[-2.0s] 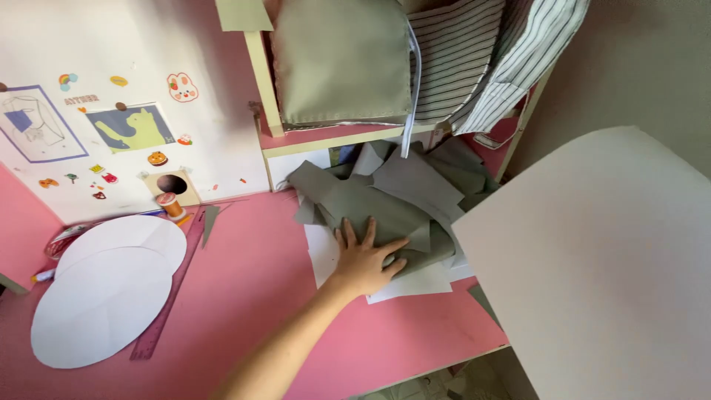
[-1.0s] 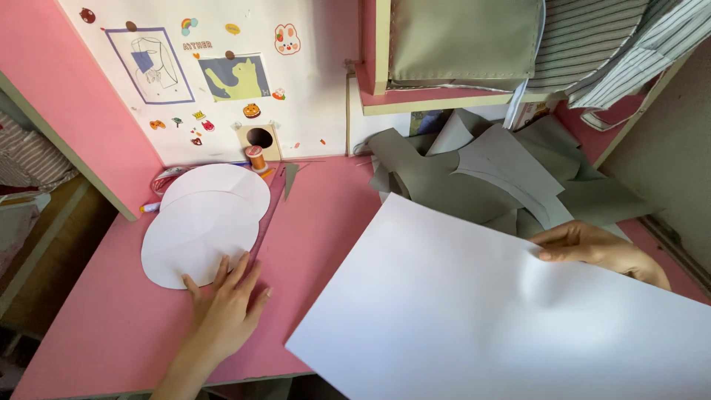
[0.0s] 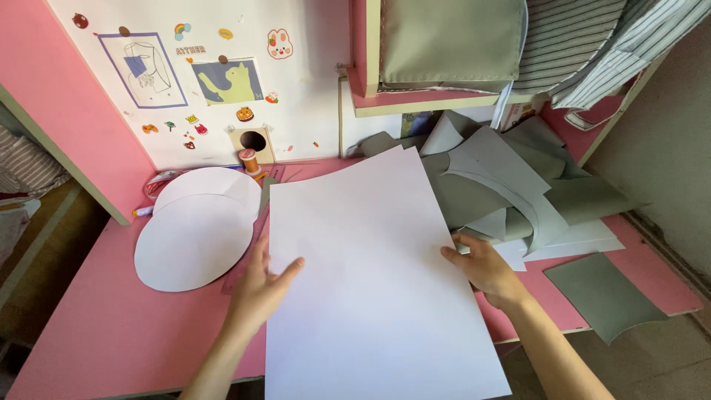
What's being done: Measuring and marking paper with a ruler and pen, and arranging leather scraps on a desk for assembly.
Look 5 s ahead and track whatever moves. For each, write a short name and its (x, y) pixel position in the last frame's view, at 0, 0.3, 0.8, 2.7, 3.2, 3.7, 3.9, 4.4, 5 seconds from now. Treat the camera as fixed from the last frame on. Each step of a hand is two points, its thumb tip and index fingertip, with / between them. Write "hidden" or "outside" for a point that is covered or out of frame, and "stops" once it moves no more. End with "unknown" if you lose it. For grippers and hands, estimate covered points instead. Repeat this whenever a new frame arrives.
large white paper sheet: (361, 272) (380, 278) (375, 289) (360, 286) stops
large white paper sheet: (361, 272) (379, 278) (375, 289) hidden hidden outside (705, 395) outside (694, 395)
squarish green leather piece: (602, 294) (602, 294) (602, 294) (602, 294) (673, 356) (570, 268) (559, 255) hidden hidden
left hand: (302, 261)/(265, 238) (331, 283)/(314, 246) (329, 295)/(315, 258) (579, 319)/(582, 320) (592, 299)/(588, 296) (506, 270)/(542, 253) (494, 255)/(544, 268) (490, 261)/(496, 260) (489, 265)/(500, 249)
right hand: (441, 248)/(441, 245) (464, 252)/(455, 246) (472, 275)/(460, 286) unknown

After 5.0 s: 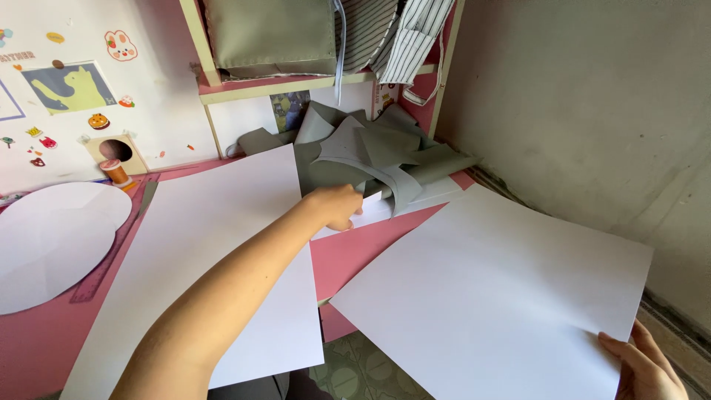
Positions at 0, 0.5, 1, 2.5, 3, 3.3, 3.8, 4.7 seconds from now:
large white paper sheet: (206, 256) (206, 256) (206, 256) (206, 256) (203, 252) (230, 235) (282, 223) (318, 243)
large white paper sheet: (500, 291) (494, 290) (429, 270) (356, 216) hidden hidden hidden hidden
clear pink ruler: (117, 240) (117, 240) (117, 240) (117, 240) (117, 240) (117, 240) (117, 240) (136, 216)
white paper circles: (56, 244) (56, 244) (56, 244) (56, 244) (56, 244) (56, 244) (84, 247) (84, 288)
small pointed leather scrap: (148, 194) (148, 194) (148, 194) (148, 194) (148, 194) (148, 194) (148, 194) (150, 209)
left hand: (348, 227)/(360, 213) (339, 212)/(355, 219) (363, 232)/(355, 209) (271, 192)/(286, 175) (180, 295)/(181, 257) (83, 258)/(76, 227) (22, 238)/(7, 237) (141, 197)/(117, 203)
right hand: (608, 336)/(610, 307) (598, 338)/(605, 308) (497, 300)/(509, 276) (385, 207)/(383, 202) (264, 222)/(292, 183) (294, 194)/(291, 183) (359, 228)/(359, 225) (384, 246)/(379, 243)

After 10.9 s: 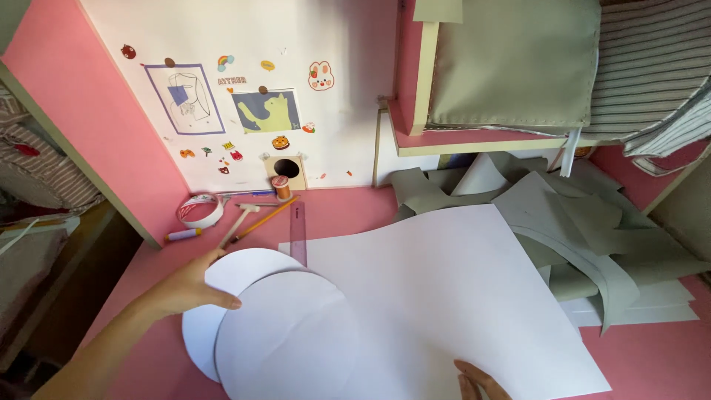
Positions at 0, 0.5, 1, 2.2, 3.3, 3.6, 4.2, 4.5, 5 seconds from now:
large white paper sheet: (411, 311) (382, 311) (338, 310) (337, 325) (273, 306) stops
clear pink ruler: (298, 236) (298, 236) (298, 236) (256, 279) (297, 301) stops
blue ballpoint pen: (251, 192) (251, 192) (251, 192) (251, 192) (251, 192) (251, 192) (267, 194) (270, 204) (365, 274)
white paper circles: (272, 328) (351, 248) (502, 249) (510, 253) stops
yellow pencil: (264, 220) (264, 220) (264, 220) (264, 220) (281, 217) (279, 226) stops
small white mallet: (237, 223) (237, 223) (237, 223) (237, 223) (207, 230) (222, 227) stops
left hand: (241, 308)/(238, 264) (325, 232)/(301, 168) (476, 242)/(435, 223) (245, 304)/(249, 292) (265, 223)/(268, 217) (273, 233)/(269, 233) (256, 194)/(259, 189) (261, 181)/(259, 166) (346, 250)/(344, 215)

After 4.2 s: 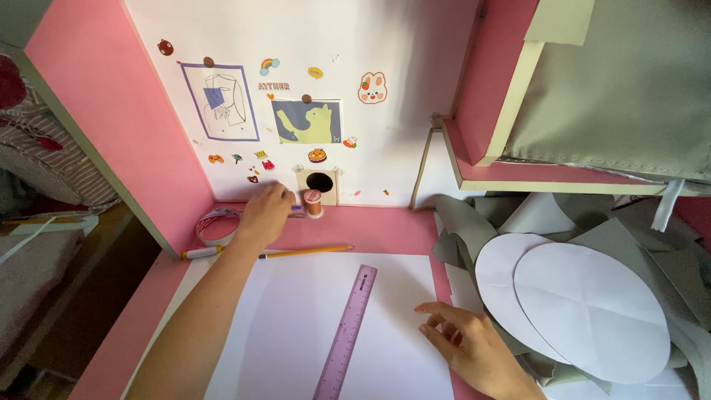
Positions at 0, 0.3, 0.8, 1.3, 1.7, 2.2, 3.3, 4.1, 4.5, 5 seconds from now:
clear pink ruler: (344, 344) (344, 344) (344, 344) (332, 355) outside outside outside outside stops
blue ballpoint pen: (293, 208) (304, 230) (408, 322) outside outside (486, 364) (492, 361) (517, 344) (493, 320) (486, 318)
left hand: (282, 208)/(285, 202) (297, 205)/(296, 187) (392, 297)/(390, 252) (342, 333)/(349, 282) outside/(421, 322) outside/(427, 323) outside/(446, 356) outside/(439, 365) stops
right hand: (425, 332)/(415, 317) (418, 329)/(410, 318) (415, 366)/(417, 372) (433, 389)/(417, 361) (432, 389)/(424, 352) (446, 326)/(434, 325) (450, 324)/(441, 327) (458, 312)/(459, 325) (435, 323)/(467, 342) (439, 326)/(467, 345)

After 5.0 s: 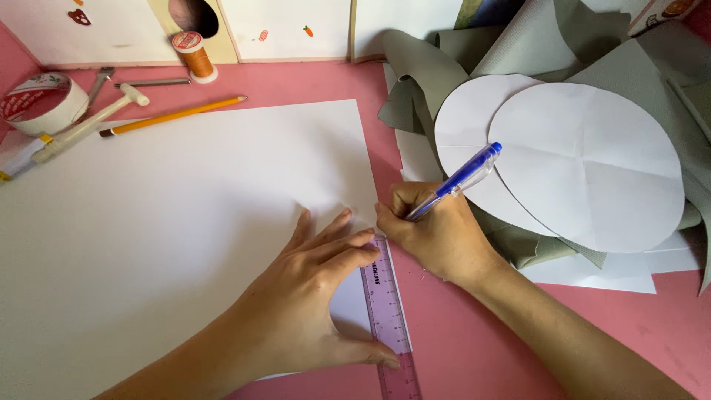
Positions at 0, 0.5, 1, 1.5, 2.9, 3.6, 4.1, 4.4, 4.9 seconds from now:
large white paper sheet: (189, 247) (189, 247) (189, 247) (189, 247) (185, 225) (190, 252) stops
clear pink ruler: (390, 333) (391, 335) (392, 337) (390, 338) (270, 361) outside (259, 381) (258, 376) (258, 370)
blue ballpoint pen: (448, 188) (447, 188) (450, 186) (446, 186) (419, 254) (352, 225) (345, 213) (347, 213) (330, 214)
left hand: (390, 370)/(379, 254) (390, 371)/(377, 255) (390, 369)/(378, 253) (391, 370)/(377, 255) (266, 368)/(274, 257) outside/(241, 285) outside/(242, 283) stops
right hand: (381, 208)/(419, 228) (385, 209)/(421, 226) (383, 208)/(418, 226) (383, 210)/(416, 227) (370, 224)/(370, 195) (262, 187)/(270, 205) (263, 220)/(284, 223) (255, 232)/(291, 236) (257, 234)/(295, 249)

